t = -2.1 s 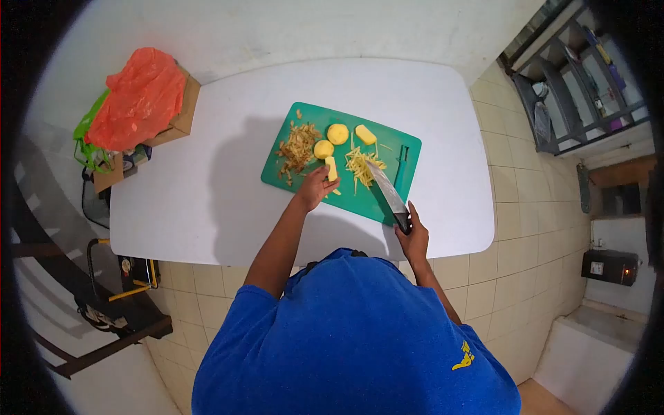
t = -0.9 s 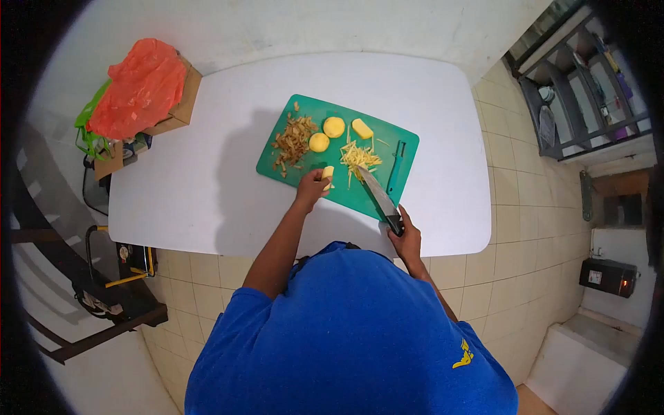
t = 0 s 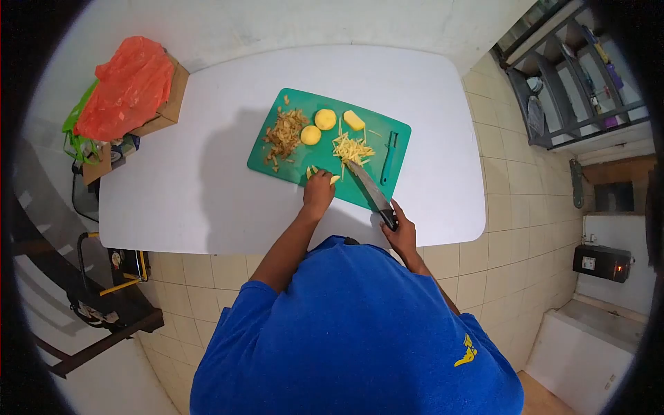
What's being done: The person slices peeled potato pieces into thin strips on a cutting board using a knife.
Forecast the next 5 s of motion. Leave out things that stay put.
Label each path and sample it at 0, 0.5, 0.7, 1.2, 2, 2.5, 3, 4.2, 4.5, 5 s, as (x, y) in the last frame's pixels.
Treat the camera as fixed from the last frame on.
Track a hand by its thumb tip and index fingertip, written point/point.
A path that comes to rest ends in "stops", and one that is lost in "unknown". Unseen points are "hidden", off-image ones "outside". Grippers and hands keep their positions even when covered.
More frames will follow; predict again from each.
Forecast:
kitchen knife with black handle: (373, 193) (375, 192) (377, 192) (360, 159) (359, 161) (365, 156) (358, 168) (382, 201) stops
peeled potato slice: hidden hidden hidden (338, 179) (352, 180) (361, 177) (356, 193) (367, 188) stops
peeled potato slice: hidden hidden hidden hidden (322, 179) (330, 162) (335, 171) stops
left hand: (331, 185)/(330, 178) (335, 178)/(331, 172) (338, 174)/(333, 174) (337, 178)/(340, 175) (328, 178)/(325, 176) (328, 164)/(325, 158) (338, 195)/(328, 192) (363, 193)/(362, 188) stops
right hand: (383, 225)/(393, 199) (383, 225)/(395, 198) (385, 226)/(397, 198) (351, 187)/(365, 170) (351, 185)/(361, 166) (361, 184)/(371, 166) (363, 194)/(373, 176) (392, 226)/(394, 207) (393, 230)/(388, 209) (399, 228)/(389, 204)

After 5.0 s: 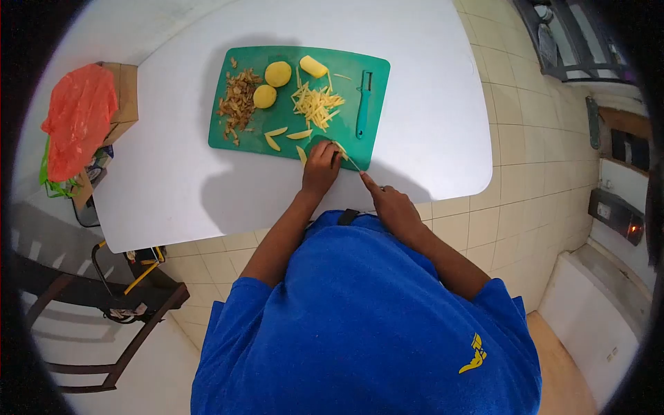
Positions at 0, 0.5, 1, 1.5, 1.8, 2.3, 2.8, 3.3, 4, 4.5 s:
right hand: (379, 198)/(364, 171) (385, 199)/(372, 172) (384, 201)/(374, 174) (375, 205)/(366, 180) (377, 208)/(364, 180) (376, 205)/(364, 178) (371, 199)/(364, 175) (380, 187)/(372, 161) (368, 204)/(360, 178) (365, 206)/(359, 178)

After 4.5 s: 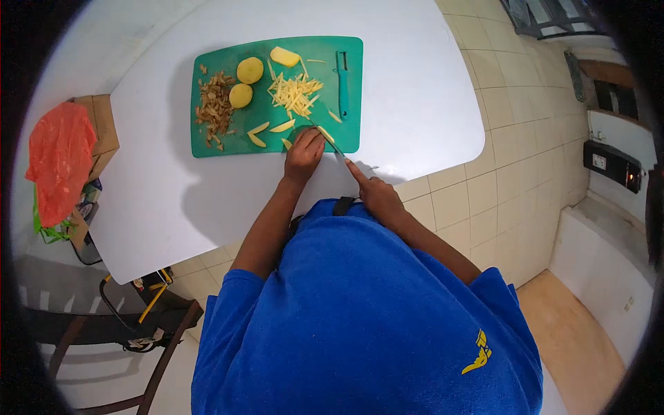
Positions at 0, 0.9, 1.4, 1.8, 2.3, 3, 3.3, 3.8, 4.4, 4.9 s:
kitchen knife with black handle: (340, 154) (351, 161) (342, 152) (336, 147) (331, 142) (344, 142) (363, 143) (380, 142) (358, 154) (352, 148)
left hand: (324, 141)/(323, 135) (361, 140)/(365, 131) (320, 149)/(319, 139) (319, 148)/(319, 134) (318, 150)/(318, 132) (321, 153)/(321, 133) (317, 136)/(322, 125) (318, 128)/(316, 122) (298, 160)/(279, 157) (306, 151)/(293, 146)
right hand: (362, 188)/(350, 160) (366, 186)/(354, 158) (362, 181)/(353, 155) (361, 179)/(350, 154) (354, 171)/(344, 145) (366, 175)/(357, 149) (379, 180)/(376, 151) (390, 181)/(393, 152) (381, 186)/(371, 160) (379, 181)/(368, 157)

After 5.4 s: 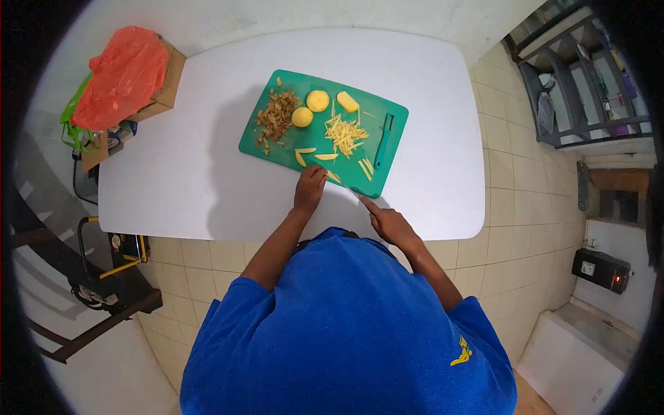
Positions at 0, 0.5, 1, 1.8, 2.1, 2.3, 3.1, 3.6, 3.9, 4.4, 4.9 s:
left hand: (326, 179)/(324, 173) (328, 185)/(328, 176) (328, 184)/(330, 176) (327, 184)/(329, 174) (326, 186)/(328, 175) stops
right hand: (373, 217)/(363, 196) (379, 203)/(362, 185) (377, 203)/(359, 185) (373, 202)/(357, 183) (375, 206)/(360, 187) (382, 213)/(367, 193) (380, 203)/(363, 182) (375, 203)/(357, 184) (372, 207)/(356, 188) (367, 210)/(353, 188) (370, 212)/(355, 189)

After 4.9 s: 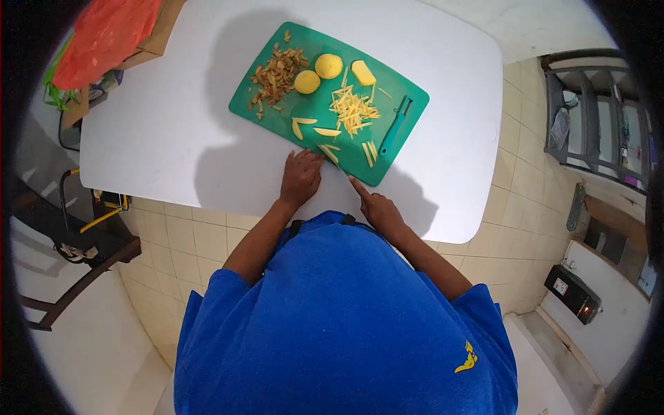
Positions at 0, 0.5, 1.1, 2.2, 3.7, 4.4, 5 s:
kitchen knife with black handle: (343, 171) (345, 171) (338, 165) (354, 182) (393, 160) (391, 168) (356, 190)
left hand: (318, 170)/(321, 159) (328, 148)/(319, 158) (313, 165)/(313, 146) (309, 166)/(313, 145) (338, 144)/(335, 145) (338, 149)/(336, 142) (316, 147)/(307, 128)
right hand: (365, 203)/(354, 176) (363, 203)/(353, 177) (359, 194)/(349, 169) (379, 216)/(368, 190) (385, 191)/(396, 173) (386, 198)/(395, 180) (358, 208)/(360, 187)

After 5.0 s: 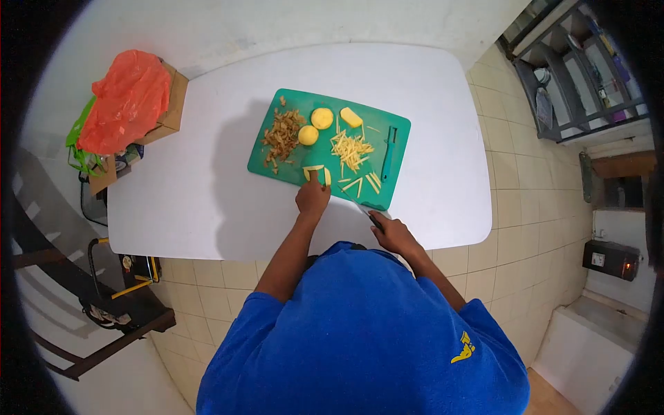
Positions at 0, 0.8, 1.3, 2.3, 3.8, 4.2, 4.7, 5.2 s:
kitchen knife with black handle: (368, 214) (352, 196) (353, 192) (345, 185) (350, 191) (355, 198) (358, 200) (350, 192)
left hand: (328, 188)/(316, 173) (329, 183)/(326, 178) (337, 183)/(332, 178) stops
right hand: (374, 228)/(372, 210) (363, 219)/(358, 195) (361, 219)/(358, 191) (358, 216)/(350, 191) (363, 221)/(356, 198) (369, 232)/(363, 206) (374, 232)/(368, 209) (365, 219)/(357, 196)

